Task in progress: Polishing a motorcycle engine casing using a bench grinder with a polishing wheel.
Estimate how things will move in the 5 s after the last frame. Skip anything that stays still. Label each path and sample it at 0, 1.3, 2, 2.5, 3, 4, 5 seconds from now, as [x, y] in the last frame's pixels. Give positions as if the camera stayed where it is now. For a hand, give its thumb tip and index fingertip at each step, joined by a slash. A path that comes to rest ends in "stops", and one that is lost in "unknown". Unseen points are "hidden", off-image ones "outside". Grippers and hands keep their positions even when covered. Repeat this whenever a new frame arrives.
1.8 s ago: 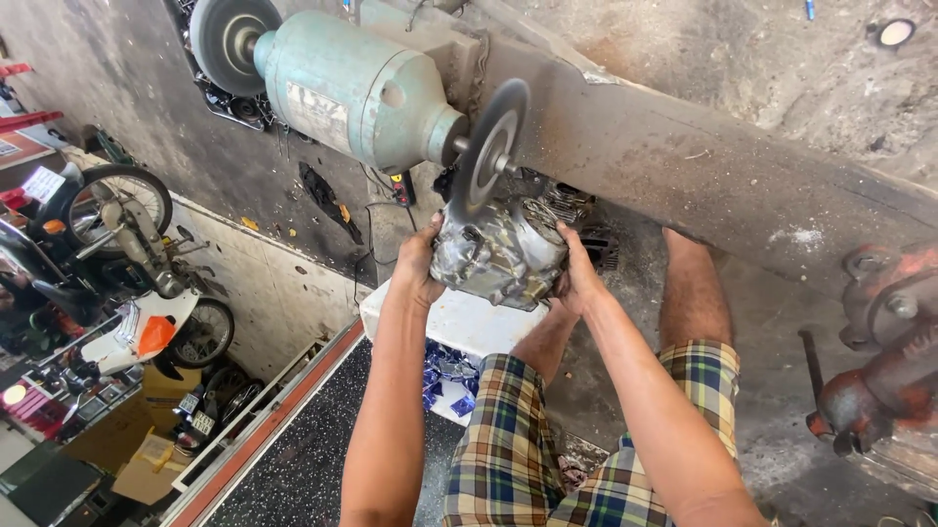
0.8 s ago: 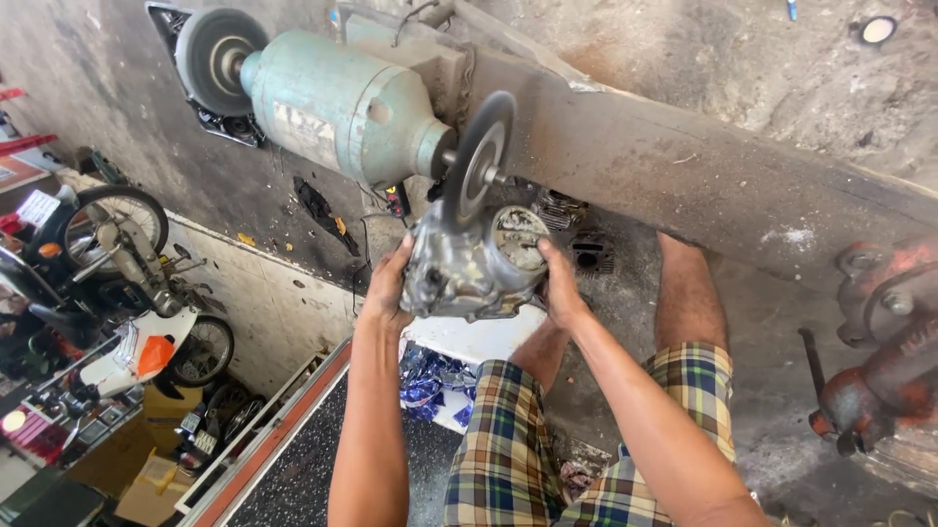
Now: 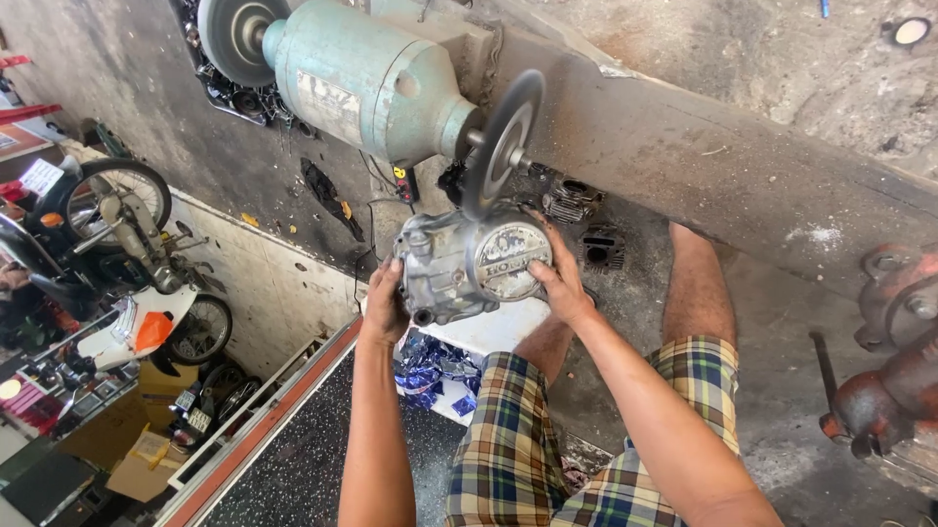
silver engine clutch cover: [472, 265] [503, 266] [474, 253] [444, 266] [438, 266] [451, 288] [469, 267]
left hand: [403, 260]/[413, 251] [432, 237]/[446, 237] [406, 238]/[419, 261] [370, 267]/[395, 279] [383, 284]/[406, 284] [386, 296]/[406, 290] [432, 311]/[440, 305]
right hand: [518, 265]/[521, 217] [555, 283]/[568, 225] [529, 236]/[546, 219] [493, 272]/[511, 222] [490, 262]/[499, 222] [506, 244]/[499, 229] [505, 256]/[506, 241]

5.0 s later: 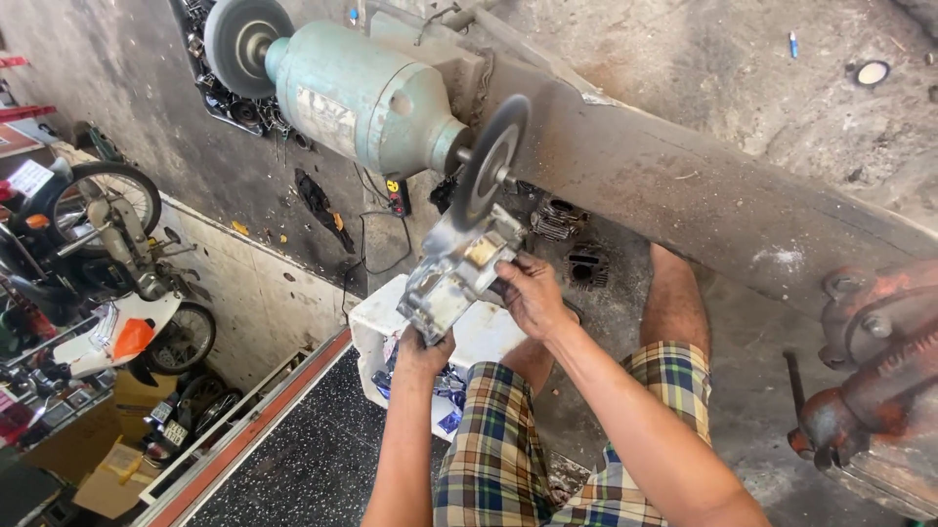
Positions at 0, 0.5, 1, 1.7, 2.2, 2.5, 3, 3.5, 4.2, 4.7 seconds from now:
silver engine clutch cover: [459, 272] [450, 280] [444, 295] [454, 279] [473, 268] [485, 272] [494, 273] [465, 281] [456, 292] [428, 289]
left hand: [421, 316]/[429, 309] [417, 328]/[425, 323] [397, 307]/[417, 298] [415, 250]/[431, 251] [414, 253]/[435, 245] [427, 238]/[436, 231] [426, 231]/[427, 227] [409, 280]/[427, 264] [465, 327]/[474, 314] [485, 309]/[468, 287]
right hand: [494, 260]/[495, 247] [477, 273]/[481, 261] [515, 243]/[521, 249] [532, 249]/[529, 253] [537, 240]/[521, 258] [535, 246]/[515, 269] [528, 254]/[506, 277] [530, 254]/[516, 266] [534, 246]/[541, 239] [537, 251]/[545, 264]

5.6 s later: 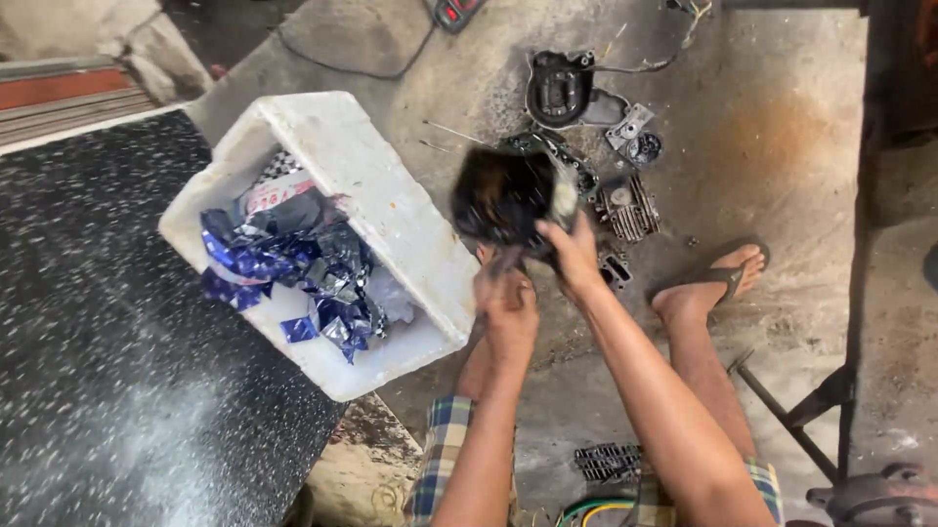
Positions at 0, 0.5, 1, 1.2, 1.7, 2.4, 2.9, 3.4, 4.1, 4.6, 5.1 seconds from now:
silver engine clutch cover: [511, 199] [482, 92] [772, 186] stops
black crankcase half with long studs: [557, 158] [557, 158] [557, 158] [557, 158] [619, 216] [553, 344] outside outside outside outside outside
left hand: [535, 290]/[533, 268] [488, 262]/[473, 251] [508, 281]/[495, 280] [498, 281]/[487, 284] [501, 307]/[497, 294] [539, 386]/[532, 366] outside outside [913, 369]/[888, 308] [859, 290]/[840, 239] [869, 276]/[858, 226]
right hand: [535, 219]/[568, 203] [491, 169]/[513, 151] [564, 258]/[575, 237] [525, 231]/[520, 207] [550, 209]/[550, 202] [526, 353]/[536, 332] outside/[867, 478] outside outside outside outside

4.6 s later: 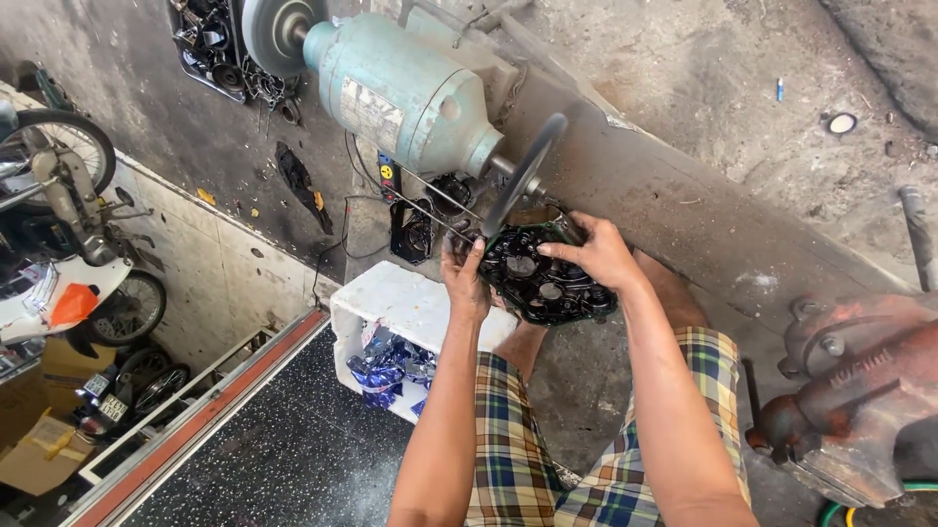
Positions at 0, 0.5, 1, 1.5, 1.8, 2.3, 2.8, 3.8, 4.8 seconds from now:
black crankcase half with long studs: [541, 271] [535, 260] [529, 262] [529, 255] [525, 253] [527, 255] [502, 258] [529, 264] [496, 262]
left hand: [483, 241]/[463, 226] [478, 235]/[458, 220] [467, 238]/[448, 225] [465, 234]/[445, 220] [467, 234]/[447, 220] [464, 233]/[445, 219] [440, 234]/[420, 219] [466, 233]/[449, 220] [428, 221]/[410, 237]
right hand: [539, 255]/[558, 241] [532, 252]/[549, 238] [521, 254]/[539, 240] [515, 251]/[535, 235] [517, 250]/[536, 234] [516, 246]/[539, 235] [490, 251]/[510, 242] [519, 259]/[542, 238] [513, 260]/[517, 251]

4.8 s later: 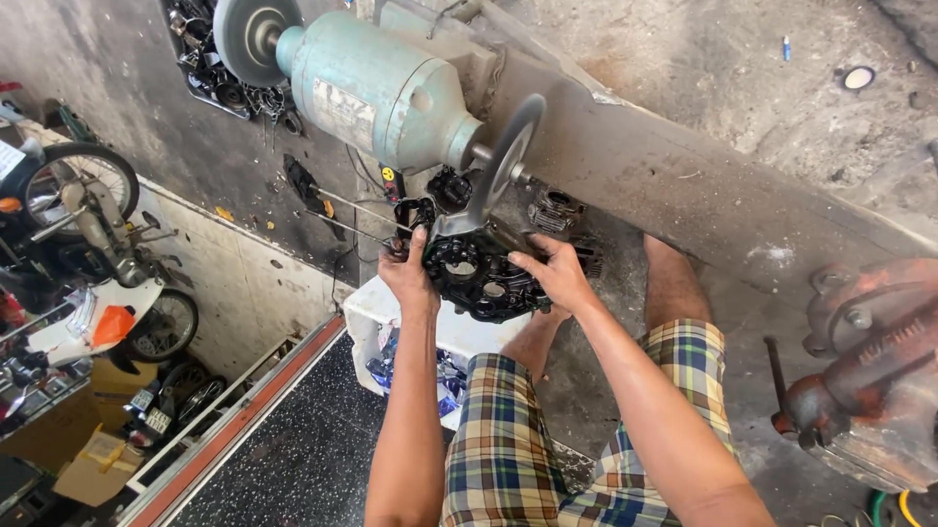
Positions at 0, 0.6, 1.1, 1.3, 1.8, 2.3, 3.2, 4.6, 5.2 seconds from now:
black crankcase half with long studs: [482, 269] [454, 262] [454, 254] [450, 253] [438, 247] [446, 249] [469, 262] [504, 262] [493, 264]
left hand: [419, 229]/[403, 246] [403, 260]/[379, 285] [411, 254]/[382, 279] [405, 249]/[375, 271] [378, 238]/[352, 263] [385, 237]/[358, 257] [408, 244]/[387, 258] [425, 237]/[422, 247] [411, 241]/[414, 247]
right hand: [509, 262]/[514, 251] [506, 254]/[511, 235] [500, 245]/[495, 229] [502, 245]/[496, 228] [495, 235]/[493, 218] [507, 245]/[506, 230] [518, 254]/[522, 238] [548, 246]/[566, 233] [540, 249]/[563, 234]

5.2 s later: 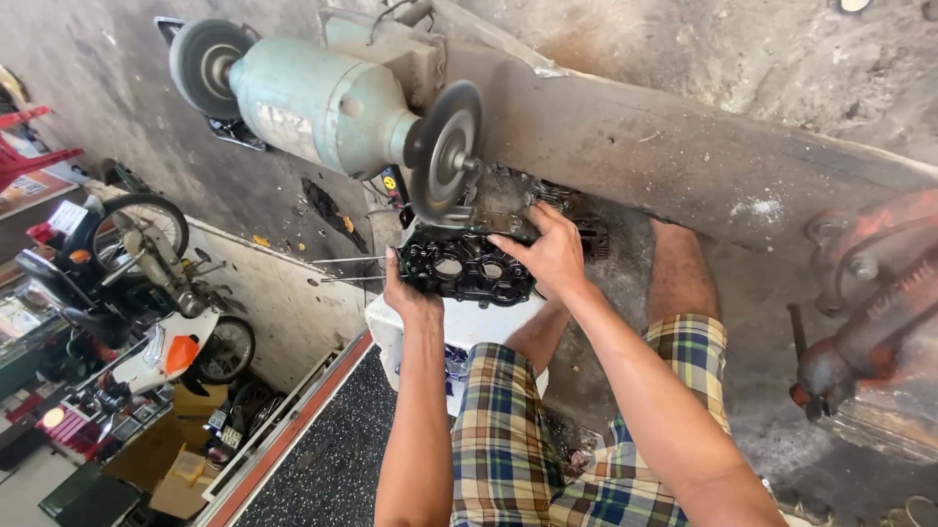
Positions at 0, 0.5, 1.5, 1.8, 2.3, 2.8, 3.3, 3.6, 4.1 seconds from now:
black crankcase half with long studs: [465, 263] [437, 258] [455, 256] [455, 253] [448, 254] [441, 262] [437, 257] [433, 257] [426, 258]
left hand: [388, 251]/[395, 256] [354, 255]/[356, 267] [377, 244]/[382, 257] [372, 253]/[388, 248] [367, 256]/[382, 252] [367, 258]/[381, 253] [366, 256]/[383, 247] [358, 259]/[370, 255] [349, 258]/[360, 255]
right hand: [501, 243]/[524, 225] [470, 238]/[486, 223] [488, 240]/[507, 219] [487, 237]/[506, 219] [472, 233]/[495, 219] [472, 234]/[492, 217] [463, 232]/[485, 217] [464, 231]/[484, 217] [458, 237]/[480, 223]

